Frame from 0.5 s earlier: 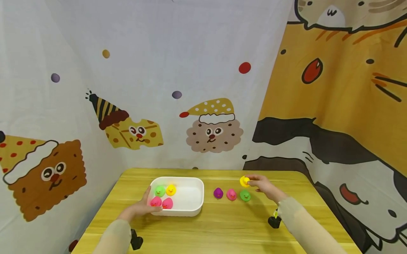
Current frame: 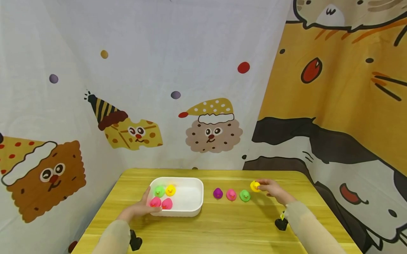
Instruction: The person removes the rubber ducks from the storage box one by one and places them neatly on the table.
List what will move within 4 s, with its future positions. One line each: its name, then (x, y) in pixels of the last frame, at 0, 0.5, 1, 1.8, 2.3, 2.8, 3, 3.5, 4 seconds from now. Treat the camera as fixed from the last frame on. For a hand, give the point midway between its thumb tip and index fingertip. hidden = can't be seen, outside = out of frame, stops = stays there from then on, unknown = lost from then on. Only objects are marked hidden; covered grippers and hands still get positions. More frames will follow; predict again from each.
yellow rubber duck: (255, 186) (259, 193) stops
right hand: (258, 186) (262, 192) (262, 196) (261, 189) (238, 176) (204, 179) (192, 183) (176, 193) (165, 202)

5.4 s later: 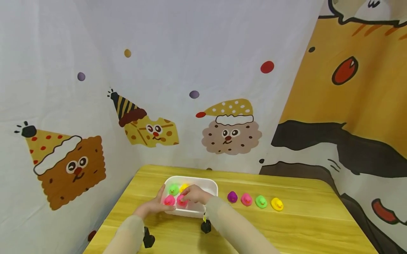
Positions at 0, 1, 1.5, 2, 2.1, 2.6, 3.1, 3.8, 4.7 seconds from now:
pink rubber duck: (182, 200) (196, 190) (211, 191) (224, 194) (226, 196) (233, 206) (234, 213) stops
right hand: (181, 201) (196, 190) (211, 190) (224, 194) (226, 195) (233, 205) (235, 212) (234, 214) (225, 193)

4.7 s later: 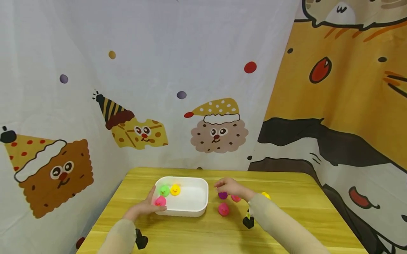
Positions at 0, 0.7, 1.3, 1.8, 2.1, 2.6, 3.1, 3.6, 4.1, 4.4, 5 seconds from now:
yellow rubber duck: (176, 190) (176, 190) (176, 190) (175, 190) (175, 193) (176, 197) (177, 195) (179, 194) (185, 192) (186, 191) (197, 188)
right hand: (215, 190) (191, 182) (176, 188) (174, 191) (176, 193) (178, 196) (178, 195) (180, 195) (185, 194) (186, 193) (197, 189)

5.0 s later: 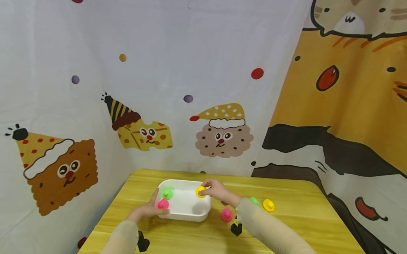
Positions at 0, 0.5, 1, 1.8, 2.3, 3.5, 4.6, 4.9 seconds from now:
yellow rubber duck: (200, 192) (214, 190) (226, 195) (238, 209) (241, 214) stops
right hand: (200, 193) (214, 191) (226, 196) (239, 210) (242, 215) (243, 211) (183, 192) (173, 194)

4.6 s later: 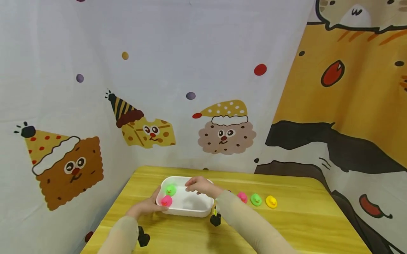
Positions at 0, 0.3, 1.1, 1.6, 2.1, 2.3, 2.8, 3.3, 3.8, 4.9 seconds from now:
pink rubber duck: (167, 201) (167, 201) (167, 201) (166, 201) (168, 202) (169, 203) (171, 202) (177, 201) (185, 200) (216, 191)
right hand: (186, 189) (176, 190) (167, 200) (165, 203) (168, 206) (169, 206) (172, 204) (177, 201) (185, 200) (216, 191)

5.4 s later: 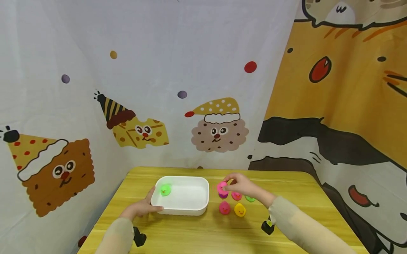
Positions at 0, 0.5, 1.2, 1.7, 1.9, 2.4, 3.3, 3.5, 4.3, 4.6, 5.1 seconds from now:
pink rubber duck: (223, 188) (234, 189) (247, 199) (251, 203) (253, 205) (255, 210) (254, 210) (254, 211) (254, 211) (254, 211) hidden
right hand: (224, 188) (235, 189) (248, 198) (254, 204) (255, 206) (257, 210) (256, 212) (256, 212) (248, 195) (230, 186) (196, 181)

